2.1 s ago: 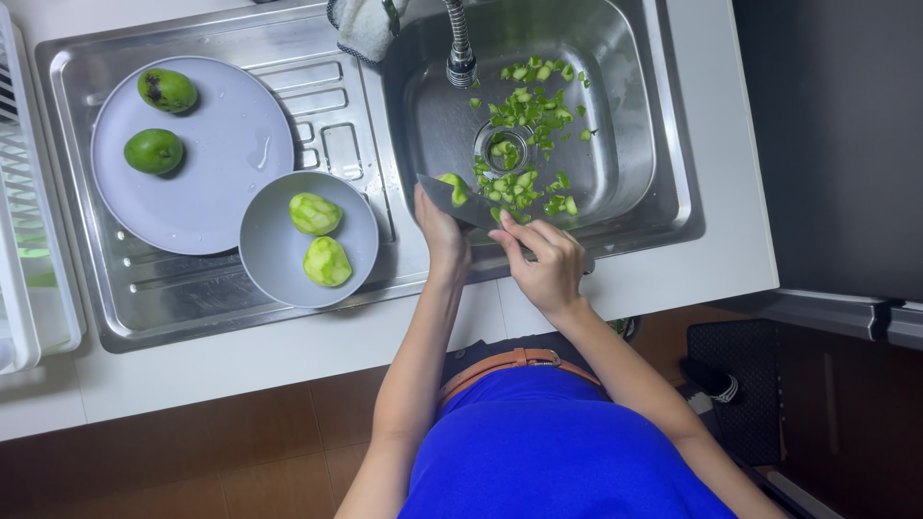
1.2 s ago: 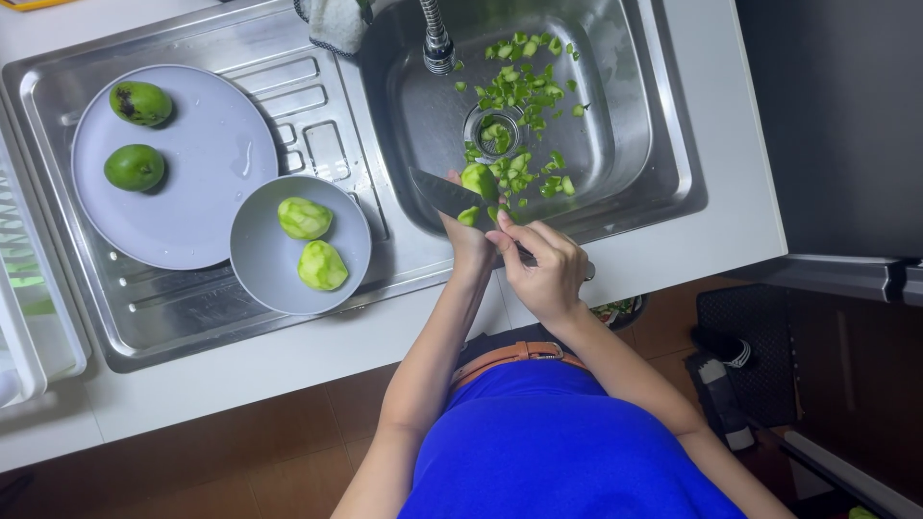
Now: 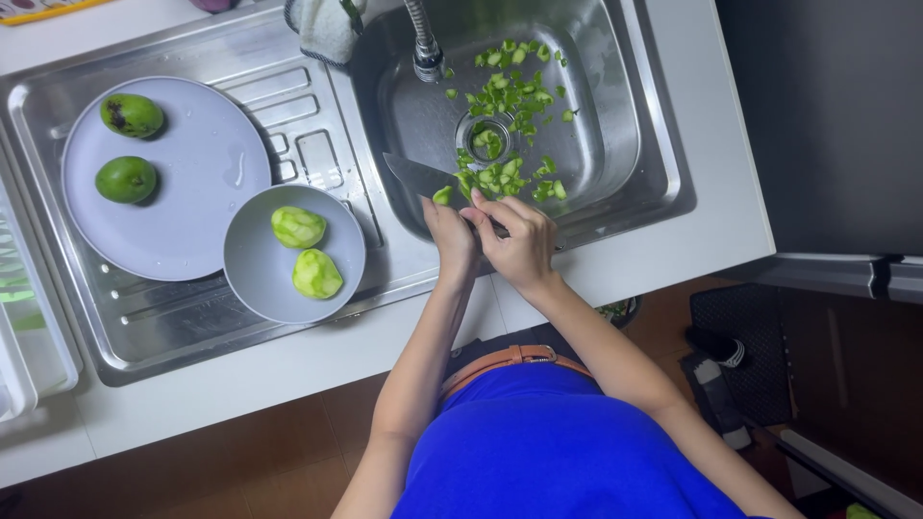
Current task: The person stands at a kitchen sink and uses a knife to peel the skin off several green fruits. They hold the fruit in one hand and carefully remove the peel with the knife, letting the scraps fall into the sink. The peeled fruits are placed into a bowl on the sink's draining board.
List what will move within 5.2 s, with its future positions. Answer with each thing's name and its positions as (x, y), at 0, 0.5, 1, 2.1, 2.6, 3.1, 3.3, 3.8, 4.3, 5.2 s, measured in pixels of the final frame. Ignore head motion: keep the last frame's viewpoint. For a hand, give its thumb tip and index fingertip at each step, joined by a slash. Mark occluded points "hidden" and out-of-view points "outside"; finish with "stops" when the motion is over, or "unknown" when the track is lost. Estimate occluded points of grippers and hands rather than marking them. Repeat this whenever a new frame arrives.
partly peeled green mango: (453, 206) (471, 202) (449, 212) (455, 195) (478, 194) (474, 207) (474, 204) (481, 203) (478, 212) (463, 229)
kitchen knife with black handle: (463, 192) (500, 173) (493, 178) (502, 187) (515, 183) (529, 218) (524, 229) (514, 227) (528, 208) (491, 221)
left hand: (443, 196)/(449, 183) (451, 177)/(463, 184) (431, 189)/(449, 186) (457, 190)/(433, 180) (489, 211)/(463, 173) (506, 226)/(481, 183) (501, 226)/(485, 187) (507, 228)/(481, 196) (515, 224)/(489, 193) (488, 232)/(485, 224)
right hand: (474, 205)/(473, 199) (513, 182)/(517, 153) (507, 191)/(496, 157) (517, 213)/(511, 195) (535, 212)/(526, 193) (539, 231)/(542, 211) (530, 241)/(535, 219) (512, 239)/(518, 217) (540, 216)/(541, 203) (493, 229)/(499, 213)

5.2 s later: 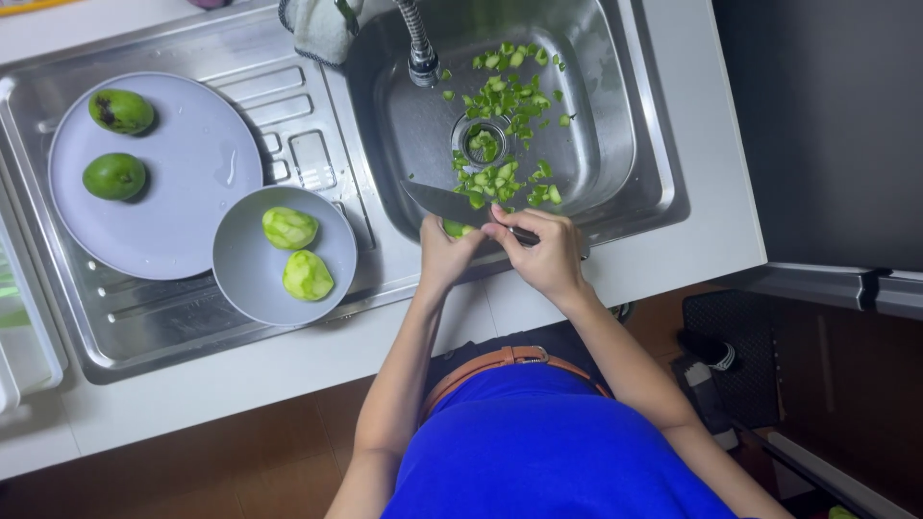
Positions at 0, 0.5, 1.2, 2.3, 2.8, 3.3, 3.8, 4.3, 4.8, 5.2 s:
partly peeled green mango: (457, 225) (443, 211) (473, 216) (466, 230) (455, 207) (454, 204) (451, 215) (459, 217) (483, 221) (488, 227)
kitchen knife with black handle: (485, 218) (486, 212) (506, 155) (490, 224) (510, 175) (505, 230) (492, 219) (466, 203) (506, 161) (518, 157)
left hand: (483, 228)/(480, 219) (467, 217)/(453, 192) (505, 236)/(482, 197) (500, 219)/(481, 208) (482, 213)/(454, 189) (493, 211)/(468, 183) (481, 212)/(461, 189) (486, 206)/(466, 197) (512, 229)/(493, 203) (511, 240)/(486, 205)
right hand: (487, 226)/(493, 210) (487, 223)/(492, 207) (522, 168)/(526, 164) (493, 233)/(498, 216) (526, 190)/(523, 185) (506, 243)/(511, 221) (491, 230)/(498, 211) (470, 217)/(475, 200) (509, 183)/(507, 172) (528, 188)/(530, 170)

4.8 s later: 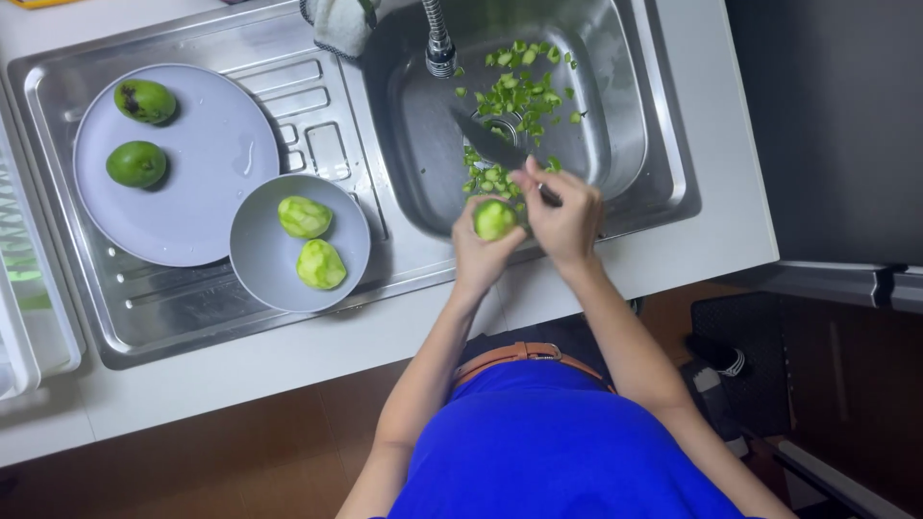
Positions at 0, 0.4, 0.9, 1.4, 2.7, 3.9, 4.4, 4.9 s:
partly peeled green mango: (493, 221) (498, 225) (490, 221) (484, 220) (456, 202) (473, 204) stops
kitchen knife with black handle: (516, 160) (528, 157) (513, 170) (536, 150) (526, 154) (518, 219) (511, 233) (503, 237)
left hand: (521, 229)/(503, 204) (520, 238)/(497, 203) (518, 234)/(485, 198) (504, 225)/(492, 205) (422, 181)/(457, 175) (499, 224)/(476, 182) (510, 222)/(481, 184) (512, 229)/(479, 189)
right hand: (519, 181)/(518, 171) (538, 187)/(540, 170) (503, 225)/(547, 131) (511, 195)/(534, 139) (523, 187)/(530, 159) (522, 228)/(525, 212) (504, 249)/(515, 231) (500, 250)/(511, 233)

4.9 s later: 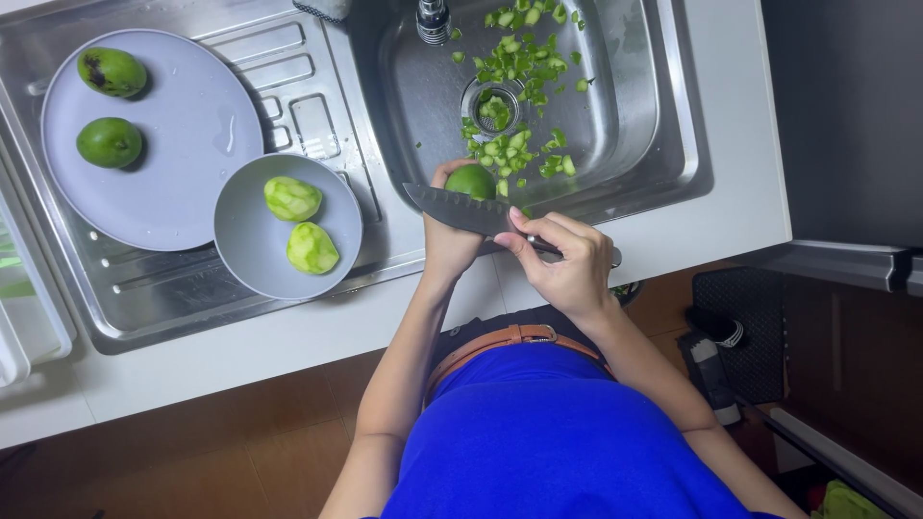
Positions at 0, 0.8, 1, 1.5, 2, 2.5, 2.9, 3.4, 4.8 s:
partly peeled green mango: (469, 189) (455, 177) (472, 180) (473, 171) (463, 167) (442, 168) (465, 168) (465, 168) (473, 180)
kitchen knife with black handle: (503, 222) (546, 131) (513, 167) (495, 210) (489, 197) (518, 137) (480, 191) (484, 201) (512, 202)
left hand: (512, 211)/(477, 167) (495, 188)/(461, 150) (435, 154)/(476, 151) (438, 150)/(468, 149) (444, 152)/(460, 149) (411, 147)/(446, 148) (431, 149)/(469, 152) (440, 156)/(465, 153) (500, 196)/(483, 166)
right hand: (499, 236)/(511, 218) (552, 149)/(555, 150) (522, 181)/(525, 172) (489, 223)/(500, 210) (480, 208)/(491, 189) (529, 153)/(535, 148) (484, 205)/(483, 179) (481, 215)/(487, 192) (515, 213)/(515, 195)

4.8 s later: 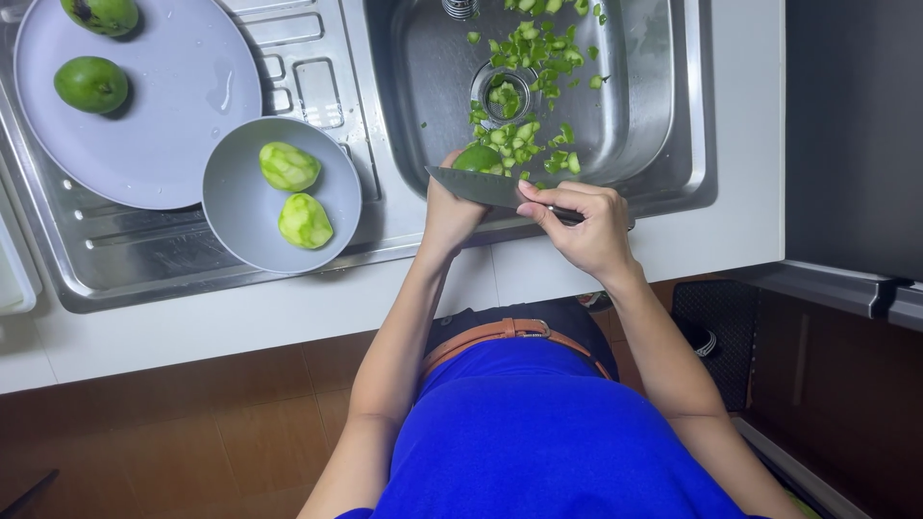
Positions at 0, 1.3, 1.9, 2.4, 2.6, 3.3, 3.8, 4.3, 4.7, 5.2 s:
partly peeled green mango: (476, 169) (482, 169) (481, 186) (471, 182) (465, 181) (481, 179) (465, 165) (452, 149) (457, 154) (509, 193)
kitchen knife with black handle: (519, 195) (525, 194) (493, 167) (486, 163) (483, 164) (529, 155) (530, 127) (494, 196) (501, 192) (525, 129)
left hand: (503, 188)/(488, 155) (499, 185)/(484, 165) (507, 181)/(479, 157) (497, 178)/(467, 151) (494, 175)/(465, 152) (497, 212)/(494, 158) (443, 138)/(478, 148) (413, 122)/(448, 129) (429, 128)/(453, 133) (485, 160)/(504, 172)
right hand: (522, 206)/(523, 188) (530, 205)/(532, 185) (496, 183)/(500, 166) (484, 175)/(493, 159) (480, 180)/(495, 136) (552, 140)/(542, 179) (548, 141)/(535, 136) (490, 211)/(500, 181) (494, 211)/(504, 182) (524, 149)/(533, 127)

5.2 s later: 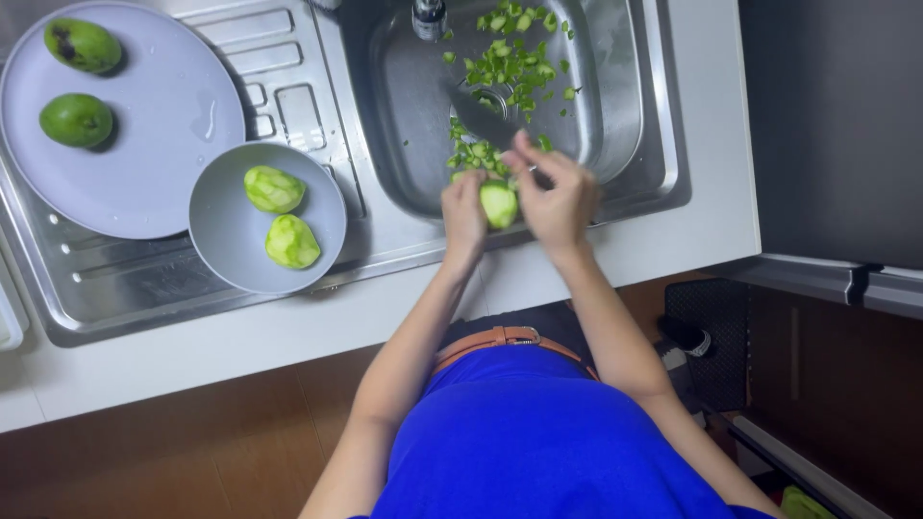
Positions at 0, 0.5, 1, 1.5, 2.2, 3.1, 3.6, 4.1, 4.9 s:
partly peeled green mango: (498, 203) (490, 177) (498, 186) (481, 171) (460, 163) (466, 164) hidden hidden (475, 185)
kitchen knife with black handle: (509, 140) (526, 152) (503, 150) (538, 164) (497, 201) (465, 166) (467, 169) (465, 163) (503, 146)
left hand: (473, 172)/(492, 183) (485, 152)/(494, 153) (485, 149)/(503, 158) (455, 135)/(474, 146) (428, 142)/(456, 141) (445, 145)/(457, 143) (441, 145)/(458, 149) (444, 157)/(457, 149) (446, 162)/(473, 162)
right hand: (509, 159)/(516, 138) (518, 175)/(559, 117) (501, 187)/(529, 139) (534, 188)/(544, 164) (491, 216)/(501, 192) (464, 179)/(478, 169) (469, 181)/(488, 170) (458, 174)/(477, 129) (493, 156)/(511, 126)

